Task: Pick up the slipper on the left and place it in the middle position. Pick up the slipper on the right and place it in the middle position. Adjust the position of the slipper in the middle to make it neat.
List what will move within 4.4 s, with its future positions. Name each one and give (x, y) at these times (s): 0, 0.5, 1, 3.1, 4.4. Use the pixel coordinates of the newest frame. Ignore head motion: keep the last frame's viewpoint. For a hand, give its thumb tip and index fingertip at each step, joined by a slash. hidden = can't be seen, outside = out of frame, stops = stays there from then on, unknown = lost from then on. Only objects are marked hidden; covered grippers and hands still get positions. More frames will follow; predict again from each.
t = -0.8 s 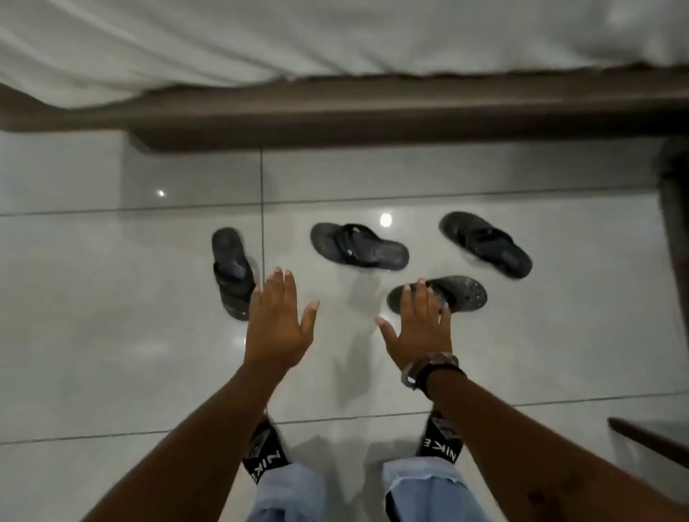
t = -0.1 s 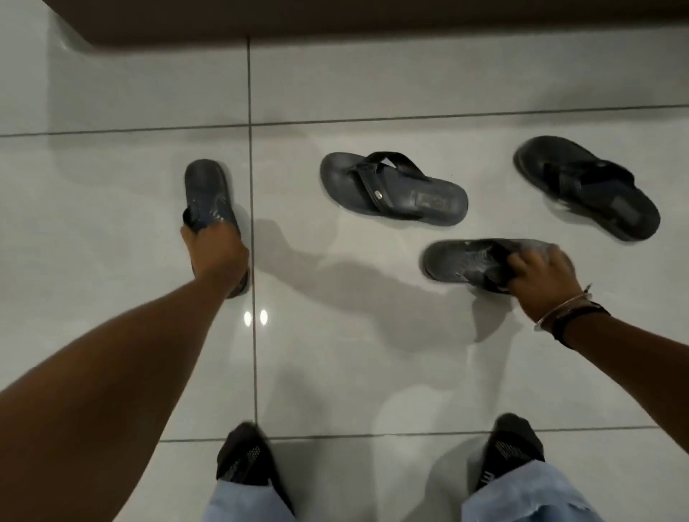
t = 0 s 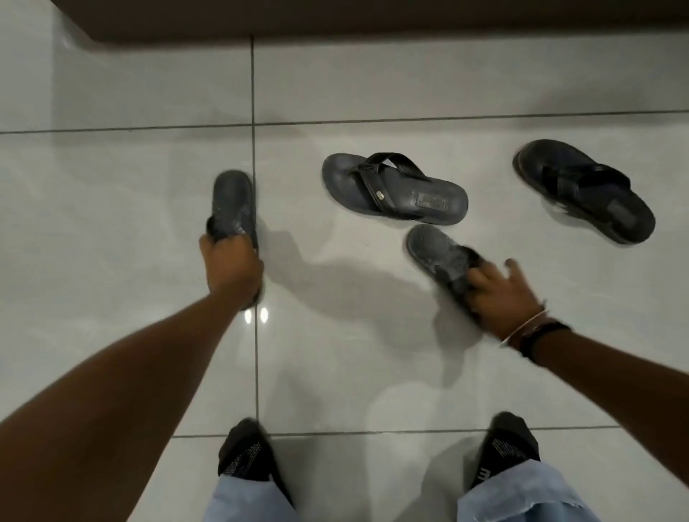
dark patterned flip-flop: (234, 237) (290, 315) (323, 304) (323, 304) (296, 323)
dark patterned flip-flop: (458, 271) (353, 305) (387, 287) (387, 287) (362, 308)
black flip-flop with heel label: (395, 190) (395, 190) (395, 190) (545, 220) (520, 287)
black flip-flop with heel label: (585, 192) (585, 192) (585, 192) (600, 295) (588, 272)
left hand: (245, 254)/(245, 254) (314, 321)/(310, 333) (408, 223)/(417, 206) (541, 247)/(538, 245) (349, 291)/(329, 300)
right hand: (481, 296)/(472, 285) (332, 319)/(345, 319) (558, 206)/(579, 207) (566, 285)/(565, 286) (404, 300)/(417, 246)

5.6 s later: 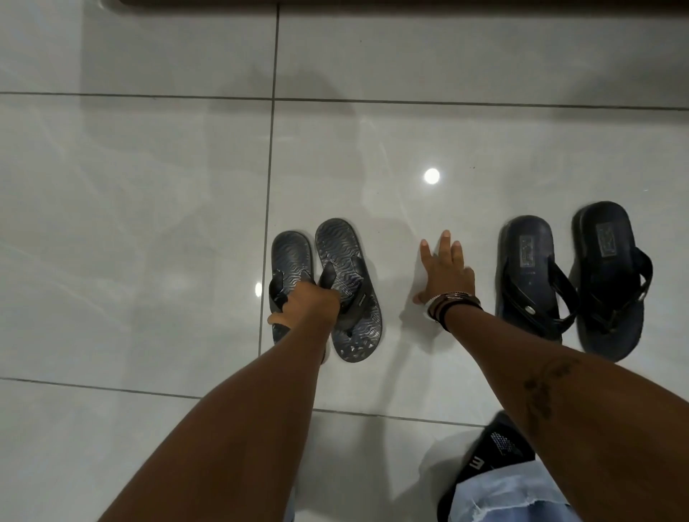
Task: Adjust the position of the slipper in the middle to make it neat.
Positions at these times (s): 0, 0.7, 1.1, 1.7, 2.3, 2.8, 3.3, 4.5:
dark patterned flip-flop: (295, 298) (295, 297) (296, 287) (237, 152) (252, 182) (250, 177) stops
dark patterned flip-flop: (349, 291) (349, 293) (348, 290) (284, 159) (302, 179) (301, 179) (307, 175) (307, 175)
black flip-flop with heel label: (532, 288) (532, 288) (532, 288) (532, 288) (532, 288) (532, 288) (536, 293) (594, 191)
black flip-flop with heel label: (609, 280) (609, 280) (609, 280) (609, 280) (609, 280) (609, 280) (624, 280) (665, 190)
left hand: (329, 293)/(321, 296) (327, 300)/(321, 301) (326, 293)/(323, 294) (261, 138)/(245, 144) (285, 154)/(264, 172) (290, 159)/(261, 169) (405, 177)/(378, 155) (447, 226)/(422, 193)
right hand: (415, 300)/(427, 239) (412, 294)/(427, 238) (411, 294)/(428, 238) (402, 293)/(419, 238) (410, 291)/(426, 237) (411, 293)/(427, 238) (534, 249)/(572, 234) (620, 201)/(626, 191)

